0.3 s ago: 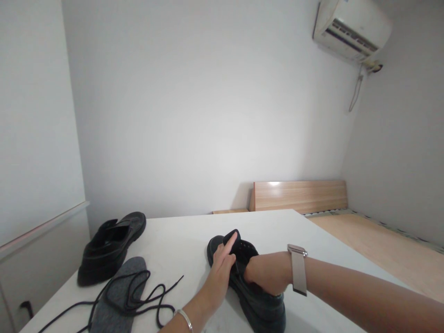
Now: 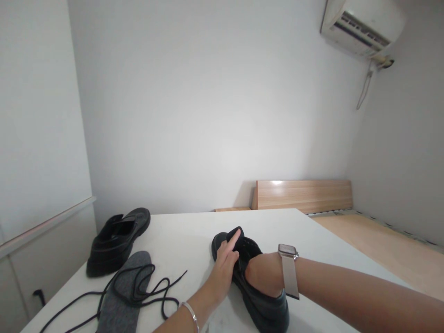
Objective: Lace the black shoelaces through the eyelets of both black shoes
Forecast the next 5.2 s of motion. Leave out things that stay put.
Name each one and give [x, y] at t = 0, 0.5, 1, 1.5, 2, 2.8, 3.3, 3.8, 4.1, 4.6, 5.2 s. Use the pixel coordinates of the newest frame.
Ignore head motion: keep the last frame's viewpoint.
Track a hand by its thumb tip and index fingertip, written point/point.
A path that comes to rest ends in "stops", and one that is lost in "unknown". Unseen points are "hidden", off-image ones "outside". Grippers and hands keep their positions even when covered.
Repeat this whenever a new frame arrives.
black leather shoe: [251, 285] [254, 278] [242, 284] [228, 292] stops
black shoelace: [150, 293] [150, 293] [150, 293] [157, 296] [154, 290] [213, 243] [239, 257] [231, 255] [230, 256] [230, 254] [225, 252]
left hand: [237, 250]/[237, 234] [238, 254]/[243, 236] [204, 252]/[217, 250] [136, 270]/[142, 271] [147, 265]/[141, 267] [119, 220]/[116, 219] [200, 265]/[200, 270] [195, 289]/[201, 291] [198, 288]/[204, 291] [203, 280]/[216, 267] [205, 281]/[226, 282]

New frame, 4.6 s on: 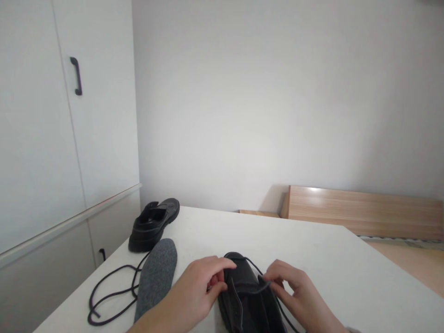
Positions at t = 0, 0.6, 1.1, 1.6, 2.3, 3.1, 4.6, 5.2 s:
black leather shoe: [250, 300] [250, 300] [250, 300] [250, 300] [250, 300] [250, 300] [249, 317] [255, 319]
black shoelace: [255, 265] [249, 262] [245, 261] [245, 276] [272, 280] [270, 270] hidden hidden
left hand: [223, 285]/[238, 274] [225, 288]/[249, 297] [222, 289]/[231, 294] [230, 285]/[235, 284] [249, 250]/[235, 252] [259, 238]/[250, 238] [249, 268]/[246, 260] [278, 327]/[262, 282]
right hand: [265, 280]/[263, 288] [255, 276]/[258, 293] [263, 279]/[255, 286] [252, 280]/[245, 285] [263, 249]/[260, 248] [279, 228]/[274, 234] unknown

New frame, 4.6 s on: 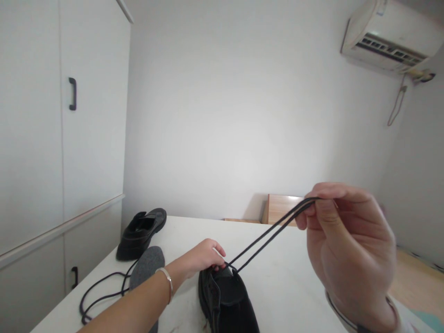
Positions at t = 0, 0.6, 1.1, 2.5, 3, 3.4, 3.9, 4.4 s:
black shoelace: [265, 237] [260, 232] [251, 214] [227, 269] [227, 270] stops
left hand: [227, 262]/[226, 257] [244, 297]/[237, 271] [236, 309]/[240, 279] [145, 212]/[151, 219] [161, 243]/[162, 239] [203, 270]/[204, 278] [202, 276]/[207, 283] [205, 277]/[206, 284]
right hand: [319, 197]/[327, 197] [300, 184]/[302, 182] [280, 152]/[281, 151] [337, 240]/[332, 238] [298, 258]/[290, 255] [245, 278]/[243, 285] [242, 276]/[238, 284] [241, 280]/[236, 287]

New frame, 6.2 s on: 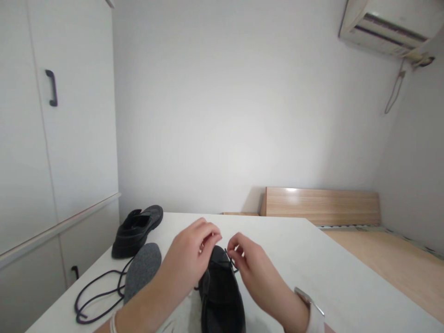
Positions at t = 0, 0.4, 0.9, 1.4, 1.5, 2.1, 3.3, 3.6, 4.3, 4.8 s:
black shoelace: [222, 262] [228, 244] [223, 246] [218, 266] [219, 268] [219, 267] [220, 269] [221, 268] [222, 270] [224, 267]
left hand: [216, 234]/[219, 244] [236, 202]/[237, 208] [236, 212]/[238, 213] [169, 237]/[171, 241] [155, 246]/[156, 247] [150, 250]/[149, 247] [202, 275]/[208, 283] [214, 287]/[218, 274] [204, 276]/[211, 284] [213, 228]/[217, 234]
right hand: [234, 249]/[229, 253] [248, 198]/[247, 200] [232, 217]/[230, 218] [286, 235]/[282, 239] [297, 244]/[294, 249] [298, 259]/[294, 260] [237, 279]/[226, 278] [239, 294]/[221, 274] [241, 286]/[227, 289] [251, 237]/[247, 242]

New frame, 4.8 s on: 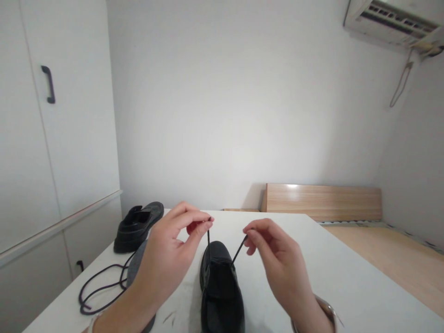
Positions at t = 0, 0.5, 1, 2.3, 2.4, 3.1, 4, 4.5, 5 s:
black shoelace: [221, 261] [224, 257] [219, 259] [220, 270] [221, 271] [219, 271] [223, 275] [224, 273] [218, 271]
left hand: [210, 223]/[215, 229] [236, 232]/[237, 236] [216, 228]/[219, 223] [203, 283]/[211, 289] [205, 289]/[215, 290] [204, 283]/[215, 292] [227, 268]/[236, 273] [220, 271]/[227, 278] [194, 275]/[189, 285]
right hand: [248, 232]/[244, 237] [232, 233]/[228, 235] [240, 233]/[239, 235] [245, 276]/[236, 284] [241, 281]/[233, 287] [232, 285]/[223, 294] [228, 250]/[219, 262] [223, 270]/[227, 264] [254, 254]/[256, 254]

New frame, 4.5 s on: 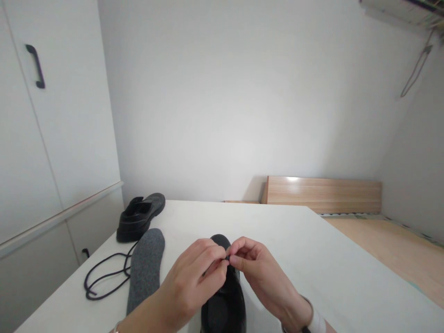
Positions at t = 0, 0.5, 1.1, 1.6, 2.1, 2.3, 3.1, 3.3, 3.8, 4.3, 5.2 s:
black leather shoe: [224, 287] [224, 287] [224, 287] [224, 287] [224, 287] [224, 287] [224, 281] [224, 284] [278, 261] [310, 252] [310, 250]
black leather shoe: [139, 217] [139, 217] [139, 217] [139, 217] [139, 217] [139, 217] [139, 217] [139, 217] [141, 213] [138, 217] [222, 270]
black shoelace: [228, 264] [222, 260] [232, 258] [224, 259] [232, 263] [231, 264] [223, 266] [224, 269] [275, 239] [306, 232] [305, 231]
left hand: [224, 262]/[232, 269] [197, 265]/[193, 275] [233, 263]/[229, 265] [237, 265]/[237, 277] [219, 262]/[228, 278] [225, 262]/[231, 274] [203, 286]/[217, 248] [197, 289]/[213, 260] [146, 226]/[148, 215] [138, 220]/[136, 217] [248, 304]/[242, 319]
right hand: [227, 261]/[231, 255] [258, 245]/[259, 244] [235, 247]/[233, 247] [236, 251]/[234, 247] [226, 260]/[222, 264] [226, 259]/[226, 265] [242, 290]/[231, 254] [244, 287]/[234, 264] [291, 242]/[282, 236] [321, 235]/[316, 235] [240, 275]/[238, 242]

